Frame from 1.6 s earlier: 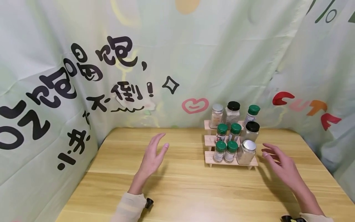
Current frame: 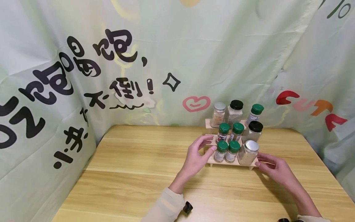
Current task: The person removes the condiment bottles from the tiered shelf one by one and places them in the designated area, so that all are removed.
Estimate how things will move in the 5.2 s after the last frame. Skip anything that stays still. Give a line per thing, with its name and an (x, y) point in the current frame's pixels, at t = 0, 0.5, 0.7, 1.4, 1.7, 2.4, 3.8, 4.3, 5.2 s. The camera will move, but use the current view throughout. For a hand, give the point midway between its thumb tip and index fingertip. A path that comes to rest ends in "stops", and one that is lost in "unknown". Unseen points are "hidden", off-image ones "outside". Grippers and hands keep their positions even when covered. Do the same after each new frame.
small green-capped spice bottle: (221, 151) (222, 151) (221, 151) (220, 151) (216, 150) (206, 145) (195, 134) stops
left hand: (218, 143) (227, 146) (228, 146) (226, 147) (221, 145) (211, 140) (198, 129) (198, 127) (195, 128)

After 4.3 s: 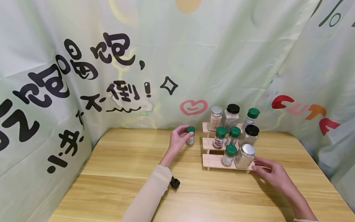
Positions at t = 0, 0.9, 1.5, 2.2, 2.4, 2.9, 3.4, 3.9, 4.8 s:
left hand: (195, 130) (192, 131) (189, 133) (199, 138) (202, 140) (213, 147) (222, 150) (228, 150) (236, 151)

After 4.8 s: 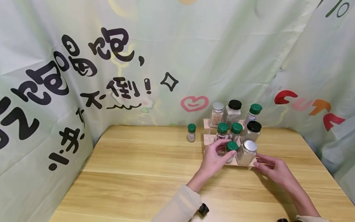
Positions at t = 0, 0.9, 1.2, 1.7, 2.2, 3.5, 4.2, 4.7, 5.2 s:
small green-capped spice bottle: (231, 152) (208, 146) (200, 141) (189, 136) (179, 132) stops
left hand: (238, 148) (215, 141) (206, 137) (193, 130) (182, 126) (181, 127) (178, 126) (185, 130) (198, 136)

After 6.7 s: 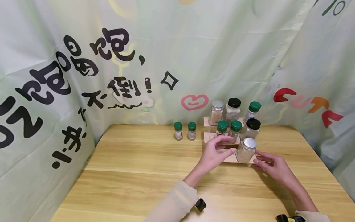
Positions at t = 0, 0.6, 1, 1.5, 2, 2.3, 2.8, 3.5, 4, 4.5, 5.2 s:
square glass jar with silver lid: (246, 150) (247, 150) (247, 150) (247, 152) (243, 156) (236, 157) (222, 155) (204, 143) (187, 137) (176, 134) (166, 132)
left hand: (238, 145) (250, 146) (254, 145) (256, 148) (251, 150) (243, 152) (229, 149) (208, 137) (191, 130) (178, 128) (168, 126)

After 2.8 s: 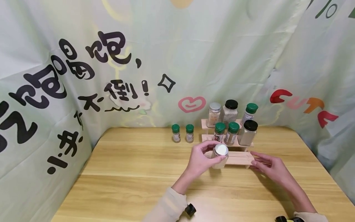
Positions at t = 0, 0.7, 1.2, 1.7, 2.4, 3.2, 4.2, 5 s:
square glass jar with silver lid: (220, 157) (202, 145) (185, 139) (174, 136) (164, 134) stops
left hand: (227, 151) (206, 139) (188, 132) (176, 130) (166, 128) (163, 128) (163, 123) (179, 128)

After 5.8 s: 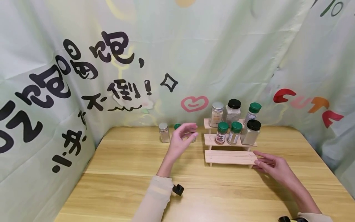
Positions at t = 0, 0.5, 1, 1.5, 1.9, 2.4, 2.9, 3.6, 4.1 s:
green-capped spice bottle with red-printed label: (222, 133) (222, 133) (222, 133) (222, 134) (219, 136) (213, 139) (208, 141) (199, 142) (195, 142)
left hand: (200, 130) (214, 132) (226, 127) (228, 128) (226, 130) (219, 134) (214, 136) (203, 137) (198, 138)

